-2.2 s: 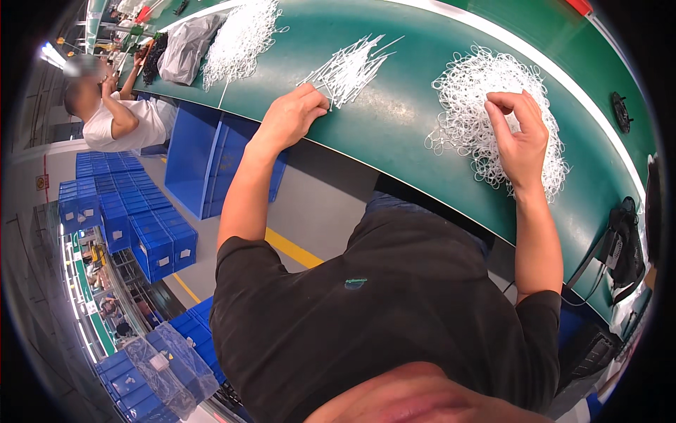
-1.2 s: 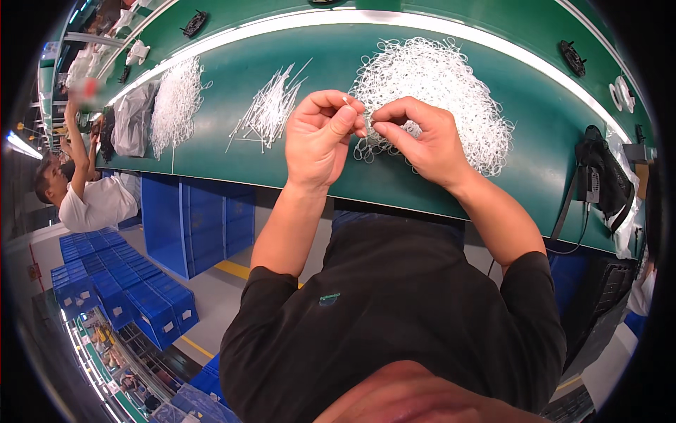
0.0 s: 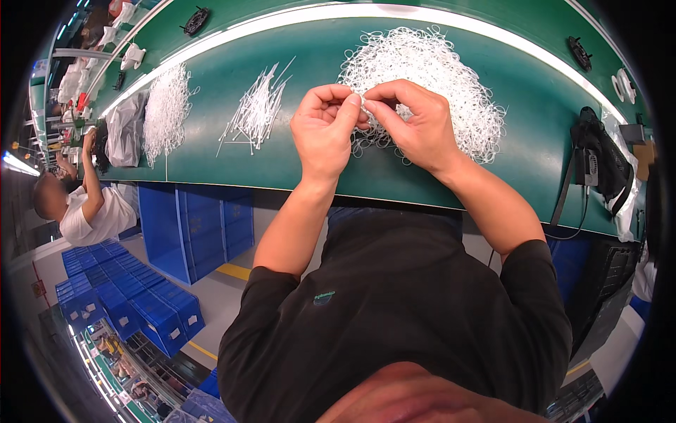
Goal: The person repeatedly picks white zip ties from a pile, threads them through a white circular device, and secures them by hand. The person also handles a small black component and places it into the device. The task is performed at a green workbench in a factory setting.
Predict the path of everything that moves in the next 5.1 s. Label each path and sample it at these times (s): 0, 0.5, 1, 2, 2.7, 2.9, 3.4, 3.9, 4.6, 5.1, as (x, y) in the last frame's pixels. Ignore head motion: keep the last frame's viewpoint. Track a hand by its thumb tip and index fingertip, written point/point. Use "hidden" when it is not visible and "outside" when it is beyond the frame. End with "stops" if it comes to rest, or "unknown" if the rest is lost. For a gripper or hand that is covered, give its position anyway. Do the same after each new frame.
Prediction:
white circular device: hidden hidden (512, 1) (512, 1) (512, 1) (512, 1) (512, 1) (512, 1) (512, 1) (530, 12)
white zip tie: hidden hidden hidden (375, 110) (364, 94) (370, 98) (364, 98) (369, 100) (405, 91) hidden
left hand: (355, 95)/(350, 91) (364, 106)/(362, 100) (299, 116)/(295, 117) (343, 128)/(341, 130) (354, 101)/(354, 95) (364, 106)/(361, 99) (353, 100)/(349, 93) (363, 110)/(362, 102) (392, 92)/(394, 85) (389, 123)/(389, 113)
right hand: (372, 103)/(373, 98) (376, 101)/(378, 93) (392, 87)/(395, 79) (367, 118)/(362, 101) (375, 107)/(375, 97) (380, 97)/(381, 88) (379, 104)/(376, 99) (378, 105)/(379, 99) (419, 97)/(421, 82) (539, 28)/(544, 20)

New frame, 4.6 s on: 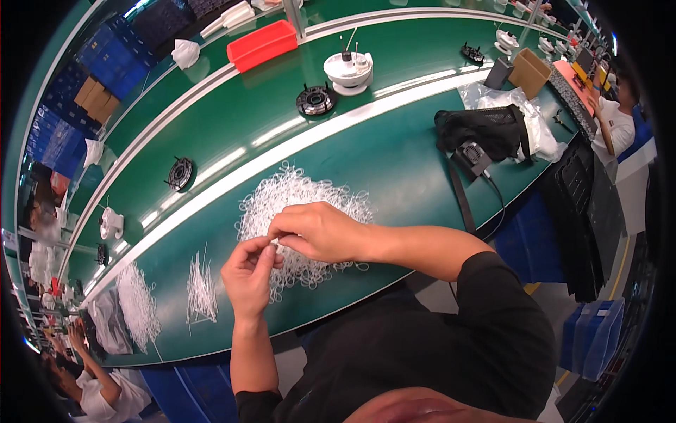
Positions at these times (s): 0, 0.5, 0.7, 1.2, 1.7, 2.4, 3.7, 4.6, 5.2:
white circular device: (349, 71) (360, 68) (362, 68) (388, 98) (376, 157) (378, 162) stops
white zip tie: (276, 243) hidden hidden hidden hidden hidden (345, 115) (359, 116) (372, 128)
left hand: (270, 248)/(269, 241) (277, 273)/(274, 265) (274, 282)/(274, 274) (283, 210)/(292, 205) (353, 148)/(348, 148) (362, 149)/(356, 149) (343, 126)/(341, 122) (358, 118)/(355, 111) (368, 134)/(363, 132)
right hand: (284, 244)/(279, 234) (363, 87)/(362, 75) (379, 75)/(376, 70) (408, 114)/(406, 109) (409, 141)/(414, 128) (401, 101)/(401, 101) (373, 116)/(368, 121) (368, 120)/(366, 125) (374, 106)/(369, 114)

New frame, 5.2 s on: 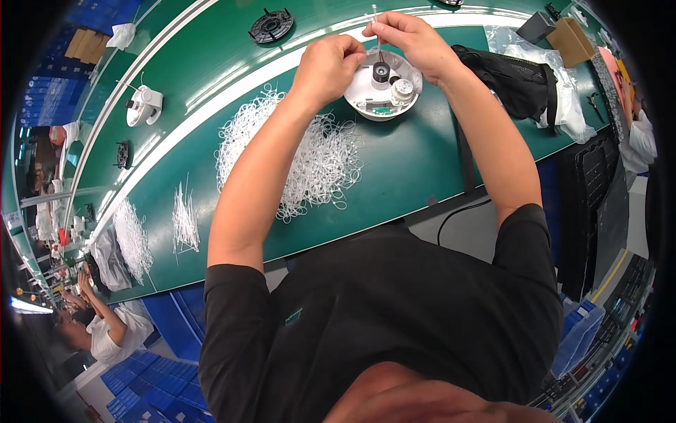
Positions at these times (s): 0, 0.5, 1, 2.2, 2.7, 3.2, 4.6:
white circular device: (382, 87) (377, 85) (354, 81) hidden hidden hidden outside
white zip tie: hidden hidden hidden hidden (320, 103) (315, 78) hidden
left hand: (363, 57)/(358, 54) (357, 61)/(352, 58) (348, 61)/(340, 60) (311, 97)/(304, 93) (310, 102)/(311, 97) (309, 85)/(316, 78) (192, 59)/(196, 62)
right hand: (372, 27)/(367, 35) (374, 54)/(370, 54) (384, 42)/(382, 27) (397, 91)/(400, 90) stops

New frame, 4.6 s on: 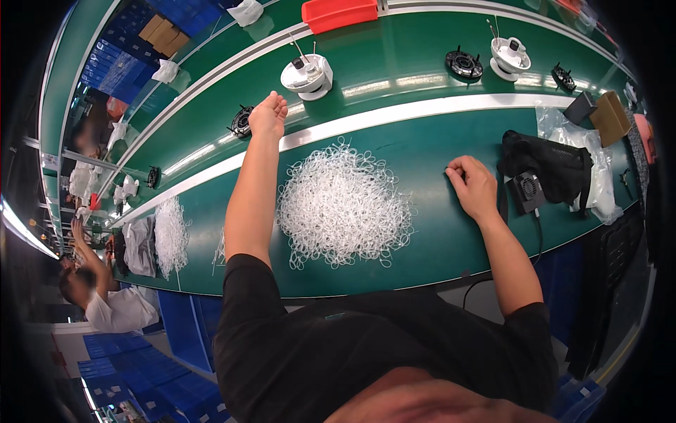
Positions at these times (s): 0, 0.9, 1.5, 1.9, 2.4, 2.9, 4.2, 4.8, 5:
white circular device: (306, 76) (405, 118) (446, 172) (446, 171) (439, 169) (441, 169) (414, 60) hidden hidden
white zip tie: hidden hidden (414, 107) (429, 109) (433, 115) (432, 125) hidden hidden hidden
left hand: (273, 91)/(276, 95) (377, 115)/(378, 116) (412, 114)/(410, 111) (430, 109)/(426, 102) (434, 123)/(427, 122) (425, 133)/(421, 129) (398, 65)/(399, 69) (381, 154)/(374, 144) (376, 161)/(377, 149)
right hand: (452, 171)/(456, 171) (453, 106)/(447, 103) (443, 114)/(437, 114) (438, 117)/(435, 117) (441, 117)/(435, 113) (444, 120)/(441, 124) (451, 131)/(449, 127) (443, 135)/(442, 134) (441, 138)/(439, 135)

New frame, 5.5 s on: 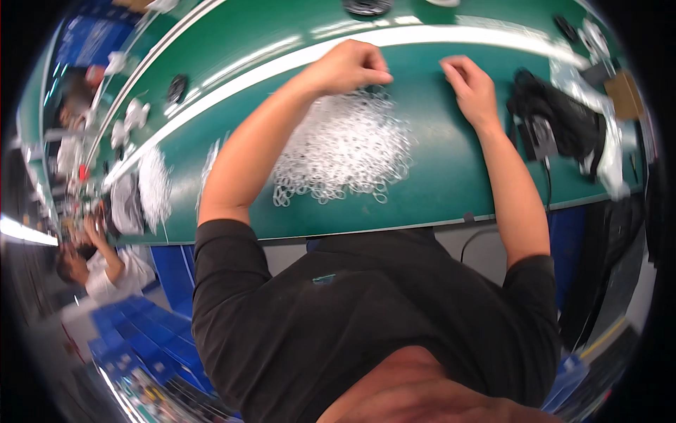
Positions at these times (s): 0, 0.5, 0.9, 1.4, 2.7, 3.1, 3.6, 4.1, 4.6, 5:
white circular device: (136, 112) (136, 112) (136, 112) (136, 112) (160, 85) (157, 69) (308, 57) (444, 83) (454, 87) (454, 87)
white zip tie: (372, 72) (360, 52) (314, 75) (267, 107) hidden hidden hidden hidden (427, 28) (438, 32)
left hand: (388, 80)/(378, 75) (360, 58)/(361, 57) (306, 71)/(309, 69) (253, 110)/(259, 100) (150, 94)/(159, 96) (162, 82)/(165, 78) (289, 72)/(303, 59) (411, 84)/(418, 81) (417, 28)/(420, 28) (431, 27)/(427, 20)
right hand: (447, 66)/(446, 65) (457, 67)/(456, 69) (458, 65)/(459, 69) (458, 64)/(459, 65) (455, 78)/(459, 78) (448, 62)/(446, 60) (350, 28)/(344, 25) (464, 42)/(452, 33) (455, 48)/(446, 43) (452, 47)/(443, 47)

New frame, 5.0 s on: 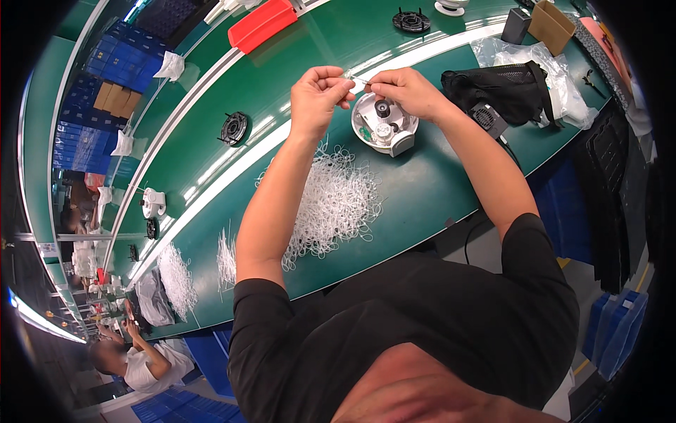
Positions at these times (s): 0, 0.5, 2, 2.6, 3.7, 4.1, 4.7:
white circular device: (384, 122) (385, 122) (376, 126) (373, 122) (353, 59) (345, 40) (345, 40)
white zip tie: (357, 81) (368, 87) (364, 95) hidden hidden hidden hidden
white zip tie: hidden hidden hidden hidden (329, 151) (328, 123) (265, 142)
left hand: (348, 80)/(345, 76) (365, 89)/(364, 85) (356, 104)/(356, 101) (348, 113)/(349, 121) (323, 149)/(317, 141) (327, 128)/(329, 121) (260, 139)/(259, 141)
right hand: (373, 88)/(369, 91) (377, 90)/(372, 94) (381, 106)/(380, 99) (413, 69)/(406, 66) (391, 95)/(391, 92) (391, 97)/(391, 94) (396, 103)/(396, 99)

